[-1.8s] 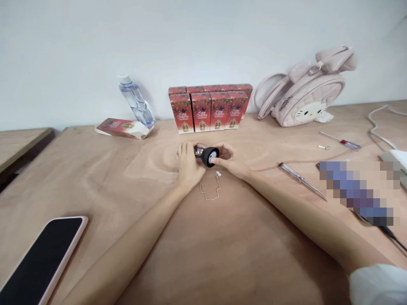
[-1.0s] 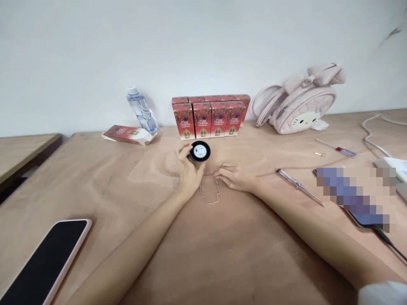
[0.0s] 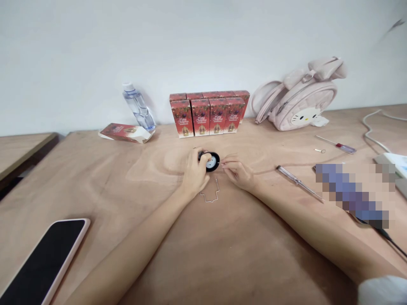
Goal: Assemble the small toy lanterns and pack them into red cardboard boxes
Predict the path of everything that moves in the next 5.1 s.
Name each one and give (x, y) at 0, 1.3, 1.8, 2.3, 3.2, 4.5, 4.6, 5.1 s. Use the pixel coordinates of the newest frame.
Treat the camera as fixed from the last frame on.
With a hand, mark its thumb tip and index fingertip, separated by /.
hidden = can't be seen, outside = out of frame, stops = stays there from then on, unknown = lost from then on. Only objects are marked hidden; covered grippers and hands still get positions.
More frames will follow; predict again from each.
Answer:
small black toy lantern: (207, 160) (202, 159) (203, 159) (202, 159) (202, 159) (205, 157) (202, 154) (199, 151)
bent wire lantern handle: (209, 191) (209, 191) (209, 191) (209, 191) (209, 191) (209, 191) (209, 191) (201, 194)
left hand: (202, 171)/(211, 160) (202, 166)/(216, 155) (204, 165)/(216, 155) (204, 163)/(214, 154) (202, 165)/(214, 154) (206, 160)/(204, 148) (207, 158)/(198, 144) (208, 156)/(196, 142)
right hand: (225, 168)/(222, 169) (224, 165)/(222, 167) (223, 165)/(222, 168) (219, 164)/(221, 162) (218, 162)/(217, 156) (211, 190)/(209, 185) (205, 198)/(204, 190) (204, 205)/(205, 199)

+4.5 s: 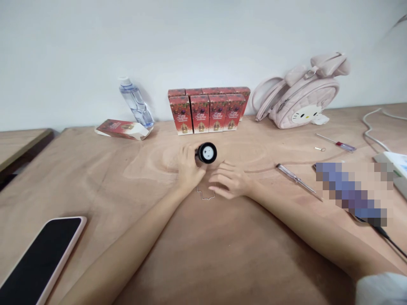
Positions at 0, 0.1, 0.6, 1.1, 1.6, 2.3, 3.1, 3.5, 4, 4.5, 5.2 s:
small black toy lantern: (204, 154) (201, 151) (197, 149) (195, 148) (194, 148) (194, 148) hidden hidden (197, 148) (193, 147) (192, 147)
bent wire lantern handle: (205, 191) (205, 191) (200, 192) (199, 186) (201, 180) (206, 170) (222, 157) (223, 157) (223, 155) (219, 149) (217, 151)
left hand: (205, 158)/(203, 145) (206, 156)/(197, 141) (207, 153)/(195, 139) (203, 150)/(186, 138) stops
right hand: (209, 188)/(208, 183) (204, 196)/(203, 188) (203, 203)/(204, 197) (202, 192)/(207, 194) (202, 191)/(204, 194) (212, 171)/(205, 169) (228, 148)/(228, 151) (229, 148)/(229, 151) (231, 147)/(231, 152) (225, 149)/(226, 156) (226, 150)/(226, 158)

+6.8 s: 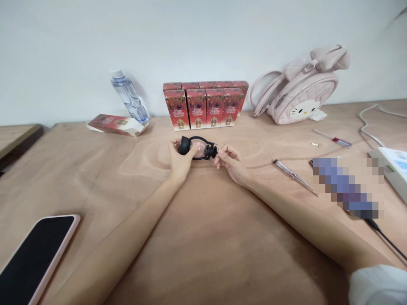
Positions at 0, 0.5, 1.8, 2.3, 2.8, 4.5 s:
right hand: (219, 151)/(221, 158) (220, 153)/(223, 160) (220, 154)/(220, 156) (215, 160)/(214, 157) (221, 145)/(221, 150) (220, 155)/(214, 151)

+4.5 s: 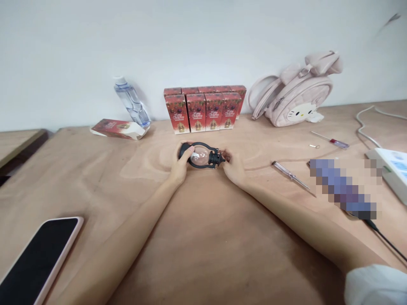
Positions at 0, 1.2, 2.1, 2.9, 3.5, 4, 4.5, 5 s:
small black toy lantern: (202, 155) (201, 155) (211, 175) (229, 148) (233, 149) stops
bent wire lantern handle: (220, 158) (220, 155) (216, 186) (231, 143) hidden hidden hidden hidden
red cardboard box with white flaps: (119, 130) (119, 130) (119, 130) (119, 130) (102, 134) (101, 138) (114, 128) (118, 124)
left hand: (193, 146)/(192, 145) (193, 146)/(190, 148) (200, 149)/(205, 155) (146, 143)/(140, 134) (141, 139)/(139, 141) (145, 146)/(143, 142) (139, 144)/(133, 132) unknown
right hand: (219, 157)/(213, 153) (223, 153)/(218, 151) (209, 191)/(200, 164) (227, 145)/(233, 140) (224, 158)/(238, 144) (219, 166)/(220, 160) (220, 165)/(218, 158) (219, 165)/(217, 158)

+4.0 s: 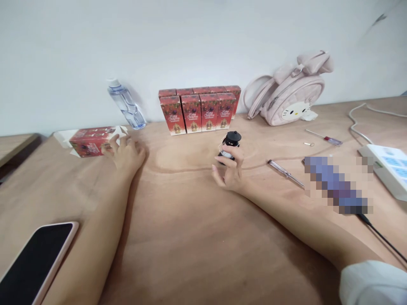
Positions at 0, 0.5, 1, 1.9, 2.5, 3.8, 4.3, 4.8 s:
red cardboard box with white flaps: (94, 141) (107, 131) (109, 128) hidden (191, 158) (178, 160) (180, 158) (190, 158)
left hand: (141, 148)/(139, 144) (135, 147)/(128, 135) unknown
right hand: (215, 166)/(216, 161) (216, 166)/(214, 159) (216, 166)/(213, 159) (210, 179)/(203, 180) (203, 178)/(197, 174) (207, 175)/(199, 174) (203, 181)/(191, 172) (207, 177)/(200, 177)

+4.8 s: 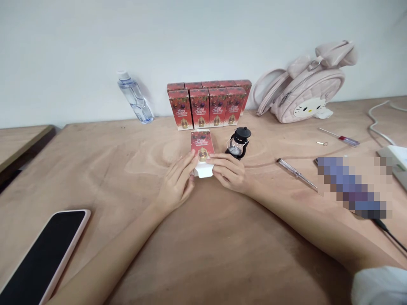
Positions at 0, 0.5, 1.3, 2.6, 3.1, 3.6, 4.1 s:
red cardboard box with white flaps: (202, 150) (190, 155) (184, 153) (189, 152) stops
left hand: (191, 177)/(200, 158) (200, 182)/(200, 168) (193, 176)/(202, 166) (193, 179)/(200, 176) (195, 179)/(204, 173) (192, 177)/(205, 163) (192, 179)/(205, 164)
right hand: (214, 172)/(207, 173) (215, 180)/(207, 167) (208, 176)/(197, 175) (203, 182)/(203, 182) (203, 180)/(203, 181) (203, 177)/(202, 177) (205, 174)/(204, 176)

